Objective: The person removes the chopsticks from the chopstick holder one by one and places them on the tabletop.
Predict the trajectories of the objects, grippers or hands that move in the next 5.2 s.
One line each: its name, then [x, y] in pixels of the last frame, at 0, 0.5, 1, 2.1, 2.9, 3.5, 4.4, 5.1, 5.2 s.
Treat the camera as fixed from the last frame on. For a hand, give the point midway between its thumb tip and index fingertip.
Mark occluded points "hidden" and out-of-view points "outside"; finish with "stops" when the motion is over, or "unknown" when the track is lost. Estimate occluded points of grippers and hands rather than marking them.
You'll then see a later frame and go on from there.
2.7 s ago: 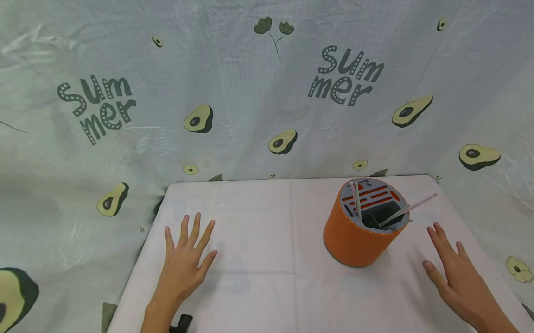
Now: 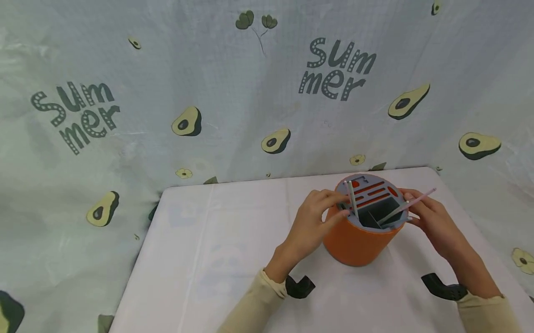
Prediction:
pink chopstick: [354, 201] [354, 201] [355, 201] [321, 170] [290, 183] [263, 205] [245, 232] [235, 245] [235, 244]
left hand: [347, 208] [348, 208] [349, 205] [312, 161] [285, 169] [261, 189] [241, 215] [229, 226] [229, 225]

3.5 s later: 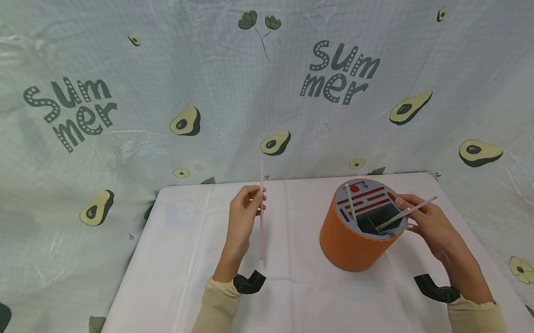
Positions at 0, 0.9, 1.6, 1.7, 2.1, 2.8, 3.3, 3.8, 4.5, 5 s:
pink chopstick: [262, 209] [242, 235] [232, 247] [231, 246] [220, 243] [209, 244] [208, 242] [208, 244] stops
left hand: [260, 192] [239, 217] [227, 227] [226, 227] [217, 224] [208, 228] [208, 224] [239, 215] [298, 208] [327, 203]

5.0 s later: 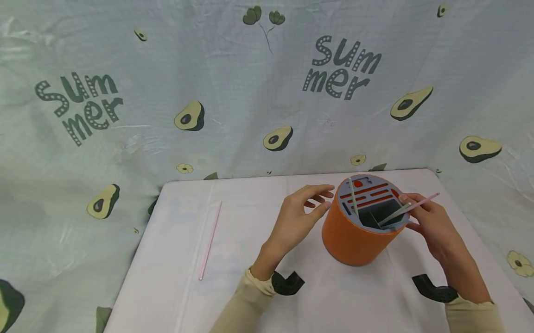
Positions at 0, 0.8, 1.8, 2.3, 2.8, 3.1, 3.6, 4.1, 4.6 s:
green chopstick: [354, 197] [353, 197] [357, 194] [344, 186] [318, 178] [297, 176] [272, 188] [256, 211] [243, 228]
left hand: [328, 197] [353, 208] [357, 201] [344, 184] [314, 172] [292, 168] [268, 176] [254, 196] [239, 206]

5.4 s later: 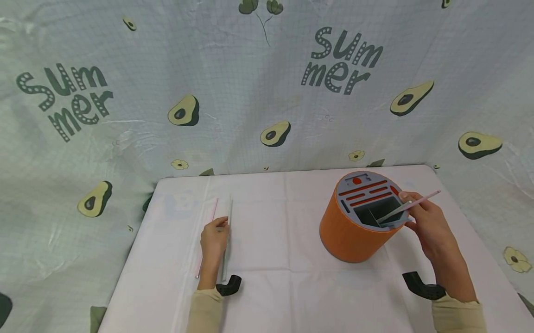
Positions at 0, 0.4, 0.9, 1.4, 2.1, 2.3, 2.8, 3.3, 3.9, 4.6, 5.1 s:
green chopstick: [394, 212] [394, 212] [394, 212] [394, 212] [394, 212] [394, 212] [394, 212] [394, 212] [397, 210] [394, 198] [391, 194]
left hand: [224, 221] [224, 224] [224, 224] [231, 216] [280, 213] [299, 213] [347, 212] [381, 213] [384, 217] [388, 202] [389, 195]

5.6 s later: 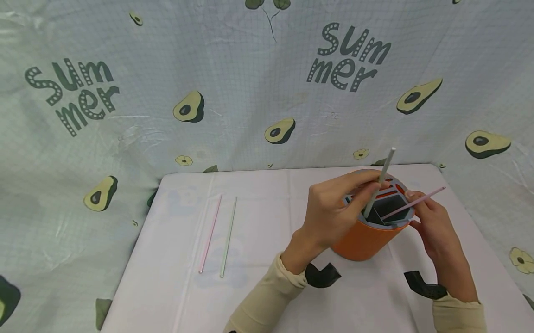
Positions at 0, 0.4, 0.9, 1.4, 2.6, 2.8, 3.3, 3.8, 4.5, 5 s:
green chopstick: [380, 183] [348, 175] [309, 182] [289, 198] [252, 231] [249, 234] [247, 238] stops
left hand: [378, 183] [347, 174] [307, 175] [288, 187] [250, 213] [246, 216] [243, 220] [242, 220] [244, 220] [265, 213]

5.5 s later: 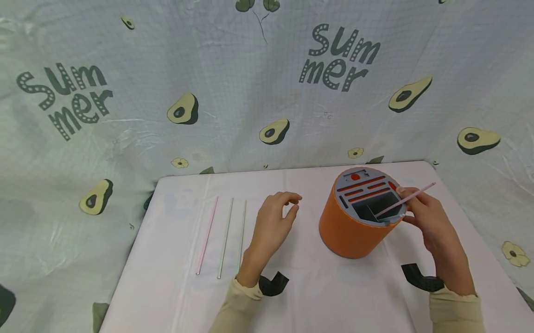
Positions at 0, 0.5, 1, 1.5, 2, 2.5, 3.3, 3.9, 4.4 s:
light blue chopstick: [393, 218] [393, 218] [393, 218] [393, 218] [394, 217] [394, 216] [393, 204] [368, 201] [347, 196]
left hand: [296, 204] [325, 199] [355, 207] [382, 218] [383, 220] [383, 220] [387, 206] [366, 198] [340, 189]

